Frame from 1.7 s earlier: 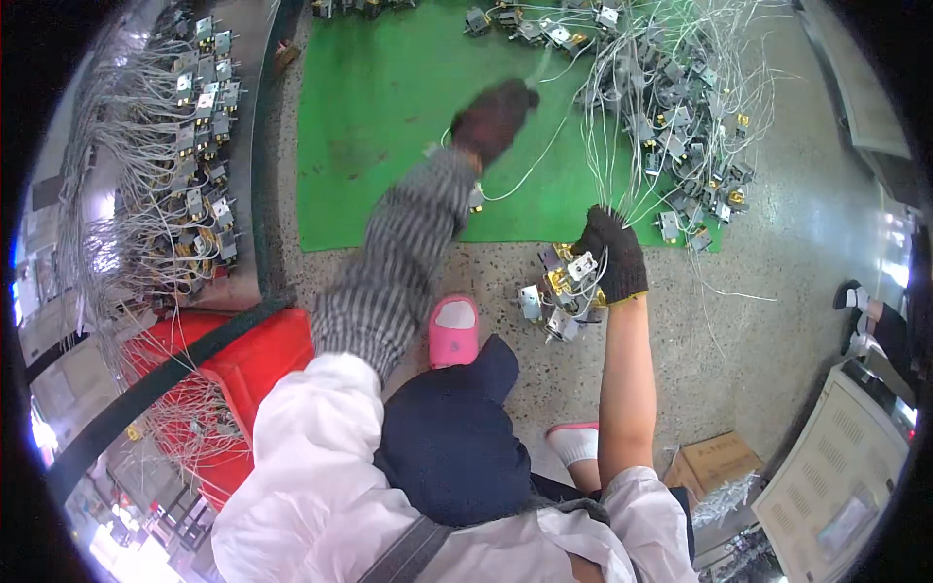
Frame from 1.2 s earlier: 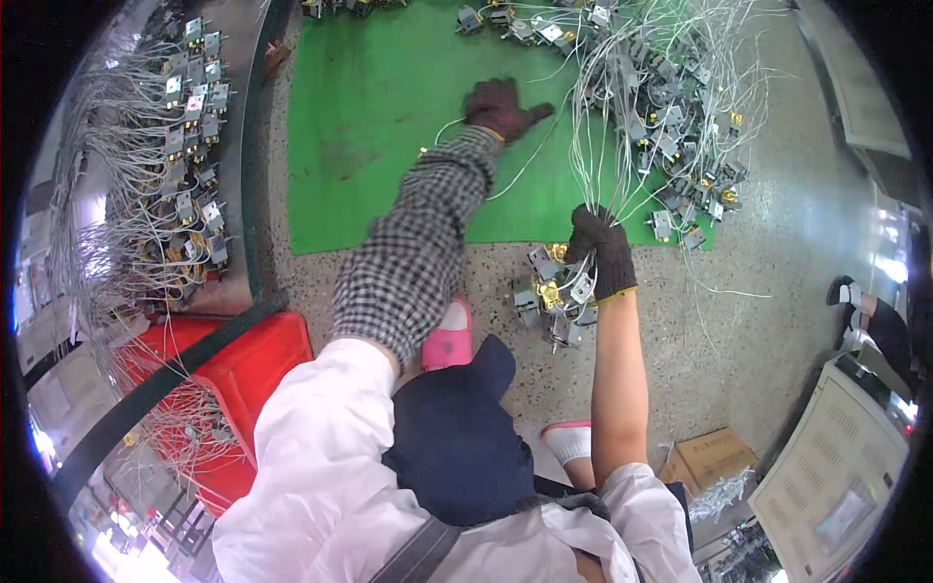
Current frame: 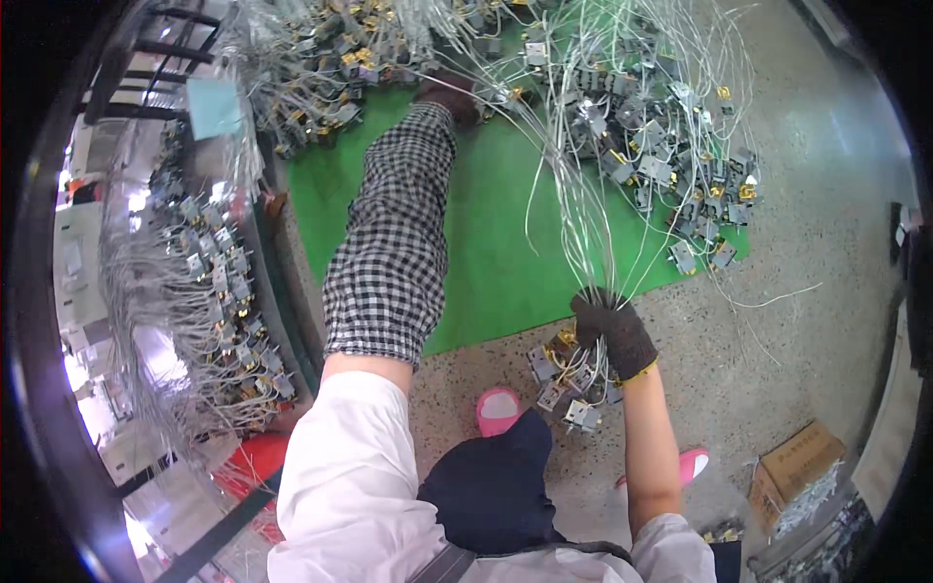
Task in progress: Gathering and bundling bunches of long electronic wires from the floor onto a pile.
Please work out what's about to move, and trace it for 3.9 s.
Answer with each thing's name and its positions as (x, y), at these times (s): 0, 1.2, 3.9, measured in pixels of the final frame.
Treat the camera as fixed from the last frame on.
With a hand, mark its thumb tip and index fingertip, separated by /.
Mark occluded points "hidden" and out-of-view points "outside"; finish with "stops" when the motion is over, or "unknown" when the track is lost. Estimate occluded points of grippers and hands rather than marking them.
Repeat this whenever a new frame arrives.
large bundle of wires with metal switches: (598, 313) (600, 312) (776, 480)
left hand: (485, 113)/(478, 93) (566, 208)/(564, 208) (876, 377)/(877, 371)
right hand: (591, 302)/(594, 311) (591, 295)/(593, 304) (740, 494)/(751, 472)

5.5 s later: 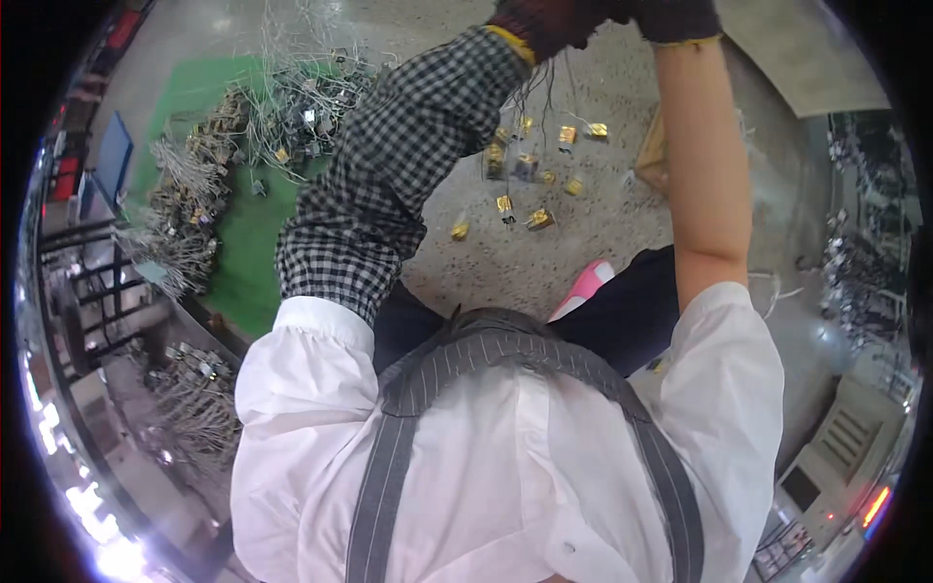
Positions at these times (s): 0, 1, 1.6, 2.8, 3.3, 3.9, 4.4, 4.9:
large bundle of wires with metal switches: (542, 80) (540, 83) (535, 81) (566, 17) (559, 98) (567, 61) (532, 105) (507, 95)
left hand: (594, 22)/(607, 6) (594, 27)/(591, 6) (564, 44)/(571, 24) outside (593, 52)/(581, 85) (575, 94)/(569, 88) (532, 80)/(536, 87) (542, 87)/(544, 87)

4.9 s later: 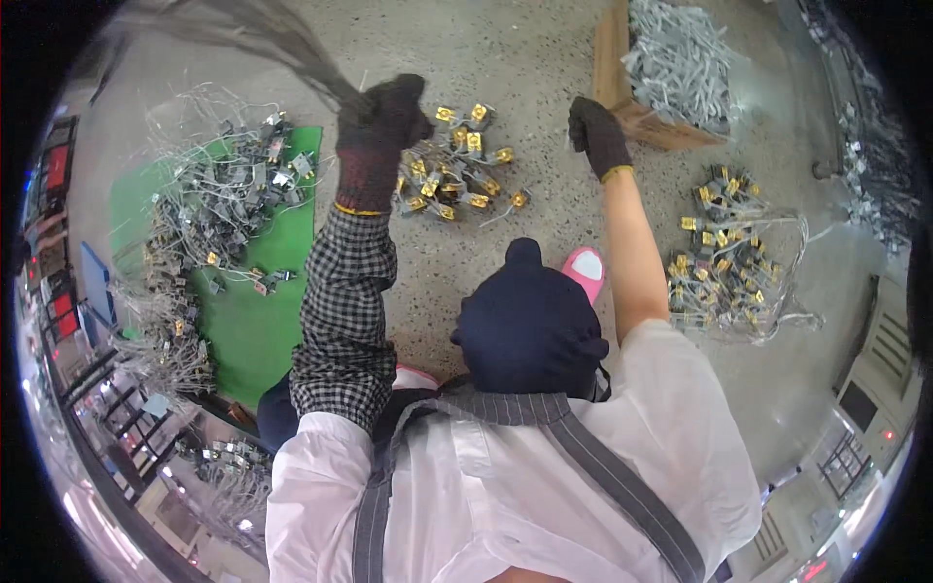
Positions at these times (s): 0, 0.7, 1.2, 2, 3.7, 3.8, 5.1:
large bundle of wires with metal switches: (379, 117) (414, 116) (422, 115) (423, 112) (393, 110) (397, 107) (407, 92)
short white tie strip: (571, 141) (579, 136) (514, 47) (495, 85) hidden hidden hidden
white tie strip: hidden hidden hidden hidden (661, 54) (664, 54) (462, 42)
left hand: (420, 85)/(431, 79) (449, 91)/(458, 79) (467, 105)/(464, 77) (457, 85)/(472, 86) (429, 83)/(438, 87) (429, 85)/(439, 89) (456, 75)/(460, 73)
right hand: (592, 106)/(590, 122) (577, 137)/(590, 111) (510, 74)/(498, 80) (477, 90)/(466, 74) (674, 50)/(673, 40) (679, 44)/(679, 35) (458, 66)/(434, 55)

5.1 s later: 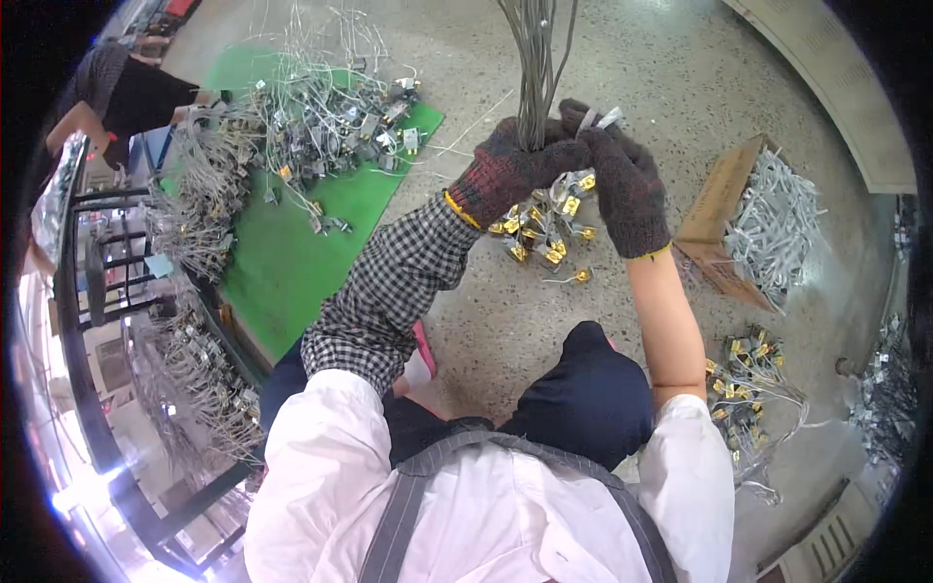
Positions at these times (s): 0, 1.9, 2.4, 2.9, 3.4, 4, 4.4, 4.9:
large bundle of wires with metal switches: (534, 138) (565, 152) (565, 144) (621, 182) (598, 203) (587, 206) (612, 207) (620, 221)
white tie strip: (599, 120) hidden hidden (559, 112) (590, 188) (581, 178) (606, 175) (598, 196)
left hand: (583, 148)/(583, 145) (583, 172)/(587, 169) (613, 144)/(610, 158) (596, 189)/(627, 165) (571, 155)/(602, 137) (527, 108)/(563, 144) (577, 108)/(636, 159) (562, 155)/(575, 175)
right hand: (587, 140)/(570, 117) (566, 272)/(578, 268) (582, 282)/(586, 278) (637, 187)/(638, 181) (574, 177)/(609, 140) (596, 173)/(602, 181) (593, 166)/(604, 143) (661, 247)/(665, 234)

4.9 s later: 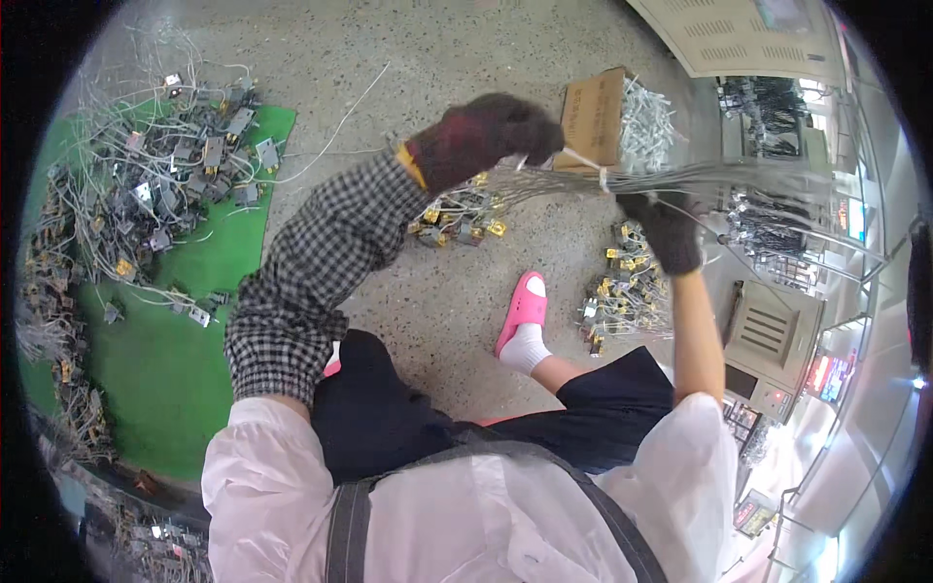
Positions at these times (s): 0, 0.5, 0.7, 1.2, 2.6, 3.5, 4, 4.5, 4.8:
large bundle of wires with metal switches: (598, 182) (574, 196) (606, 180) (585, 172) (583, 175) (572, 187) (518, 173) (418, 201) (423, 210)
white tie strip: (595, 169) hidden hidden hidden (587, 181) (583, 187) (550, 182) (509, 176) (478, 172)
left hand: (555, 136)/(553, 150) (576, 161)/(583, 152) (617, 177)/(632, 165) (594, 143)/(604, 136) (577, 130)/(578, 150) (533, 178)/(541, 168) (488, 176)/(502, 161) (529, 243)/(508, 213) (503, 235)/(505, 216)
right hand: (623, 193)/(619, 181) (581, 165)/(584, 142) (587, 168)/(582, 144) (604, 146)/(578, 141) (604, 152)/(611, 146) (605, 222)/(604, 199) (545, 129)/(534, 106) (493, 96)/(496, 102) (467, 206)/(422, 173)

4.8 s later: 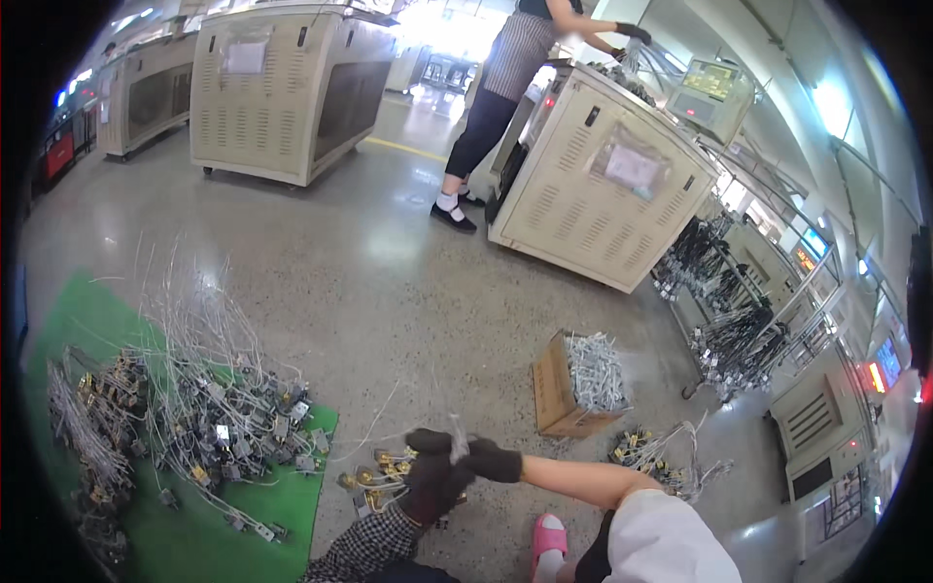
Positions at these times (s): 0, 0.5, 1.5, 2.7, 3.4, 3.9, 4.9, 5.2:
large bundle of wires with metal switches: (430, 466) (590, 430) hidden hidden hidden hidden hidden hidden
white tie strip: (458, 440) (593, 400) hidden hidden hidden hidden hidden hidden
small bunch of wires with metal switches: (233, 517) (233, 517) (233, 517) (233, 517) (250, 532) (249, 552) (215, 548) (223, 539)
left hand: (475, 467)/(477, 459) (348, 329)/(410, 294) (294, 5)/outside (265, 580)/(261, 570) (265, 532)/(265, 531) (266, 550)/(274, 548) (232, 546)/(244, 557) (231, 544)/(243, 553)
right hand: (456, 461)/(429, 450) (610, 437)/(593, 441) (741, 357)/(737, 346) (343, 490)/(337, 497) (285, 528)/(281, 532) (279, 552)/(275, 535) (173, 428)/(190, 406) (164, 415)/(178, 412)

